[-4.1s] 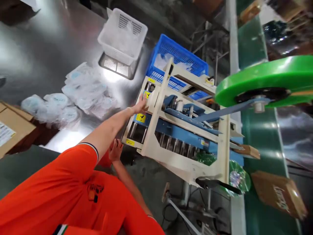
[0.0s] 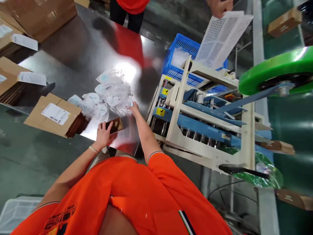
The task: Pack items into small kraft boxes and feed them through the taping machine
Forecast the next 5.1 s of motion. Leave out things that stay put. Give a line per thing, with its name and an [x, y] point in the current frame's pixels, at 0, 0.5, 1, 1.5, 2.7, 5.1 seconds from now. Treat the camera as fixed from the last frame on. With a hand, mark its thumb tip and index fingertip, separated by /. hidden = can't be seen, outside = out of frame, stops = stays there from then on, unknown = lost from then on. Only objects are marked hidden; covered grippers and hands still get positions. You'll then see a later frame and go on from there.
small kraft box: [114, 126] [117, 129] [119, 127] [118, 130] [154, 96] [284, 159]
small kraft box: [53, 114] [53, 114] [53, 114] [53, 114] [53, 114] [113, 135]
left hand: [113, 135]/[112, 122] [122, 134]/[117, 119] [121, 134]/[122, 128] [114, 130]/[115, 123] [154, 104]/[149, 95] unknown

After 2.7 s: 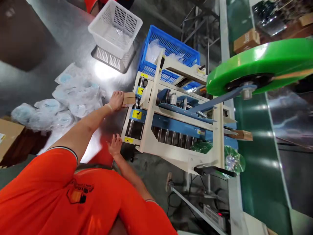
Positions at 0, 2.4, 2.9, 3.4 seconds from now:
small kraft box: [127, 99] [247, 158] stops
small kraft box: [7, 136] [87, 144] [89, 143] [92, 141]
right hand: [108, 140]/[112, 135] [90, 165]/[87, 161] unknown

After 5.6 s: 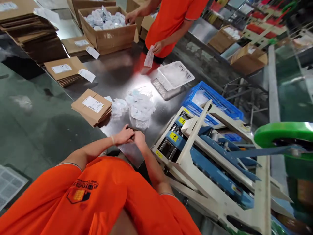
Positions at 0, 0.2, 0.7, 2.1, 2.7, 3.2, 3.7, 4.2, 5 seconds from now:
small kraft box: [132, 134] [137, 134] [131, 135] [180, 128] hidden hidden hidden [294, 228] [294, 228]
small kraft box: [91, 106] [91, 106] [91, 106] [91, 106] [92, 106] [132, 120] [135, 134] [133, 133] [137, 133]
left hand: [134, 142]/[133, 136] [134, 142]/[137, 136] [129, 132]/[128, 127] [190, 139]/[192, 125] [93, 119]/[91, 117] [121, 126]/[121, 118] [133, 134]/[125, 137] [135, 129]/[126, 130] [143, 131]/[134, 132]

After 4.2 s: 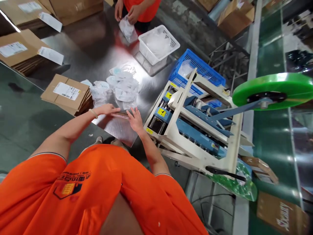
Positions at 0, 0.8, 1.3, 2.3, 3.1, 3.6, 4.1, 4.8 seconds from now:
small kraft box: [121, 115] [124, 115] [128, 113] [126, 110] [120, 110] [126, 115] stops
white item in clear bag: hidden hidden hidden [126, 94] [124, 96] [126, 117] [128, 118] [126, 119]
left hand: [121, 111]/[113, 114] [130, 111]/[122, 114] [126, 106]/[123, 103] [128, 110]/[122, 103] [113, 123]/[114, 110] [128, 123]/[124, 109] [127, 123]/[126, 120] [122, 119]/[122, 113]
right hand: [130, 119]/[125, 112] [124, 127]/[120, 123] [125, 112]/[123, 115] [124, 118]/[128, 108] [129, 96]/[131, 94] [127, 122]/[123, 119] [131, 117]/[130, 115] [127, 124]/[127, 125]

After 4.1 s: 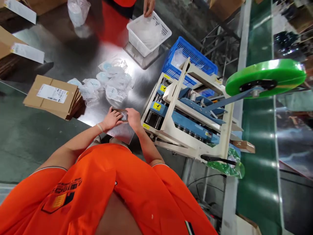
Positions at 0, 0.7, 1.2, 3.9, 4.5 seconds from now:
small kraft box: [121, 116] [121, 117] [123, 116] [245, 145] [245, 145]
small kraft box: [51, 95] [51, 95] [51, 95] [114, 116] [113, 117]
left hand: [123, 122]/[122, 118] [117, 118]/[117, 112] [121, 122]/[117, 110] [123, 104]/[122, 104] [114, 121]/[113, 118]
right hand: [127, 114]/[125, 113] [124, 122]/[123, 123] [123, 122]/[124, 111] [111, 122]/[107, 120] [111, 116]/[113, 118]

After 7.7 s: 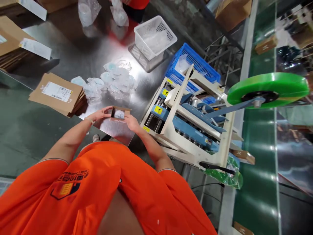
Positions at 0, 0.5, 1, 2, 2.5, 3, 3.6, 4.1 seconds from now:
small kraft box: [119, 114] [118, 116] [141, 99] [162, 99] hidden hidden hidden [237, 154]
small kraft box: [56, 93] [56, 93] [56, 93] [56, 93] [56, 93] [58, 95] [103, 102] [113, 112]
left hand: [114, 114]/[114, 108] [117, 113]/[118, 107] [137, 105]/[136, 95] [115, 115]/[115, 106] [113, 117]/[113, 109] [71, 112]/[62, 110] [91, 108]/[87, 98] unknown
right hand: [123, 120]/[120, 119] [123, 118]/[122, 109] [128, 118]/[133, 114] [150, 96]/[152, 90] [146, 96]/[147, 96] [79, 88]/[77, 86] [119, 103]/[118, 104] [121, 117]/[119, 110]

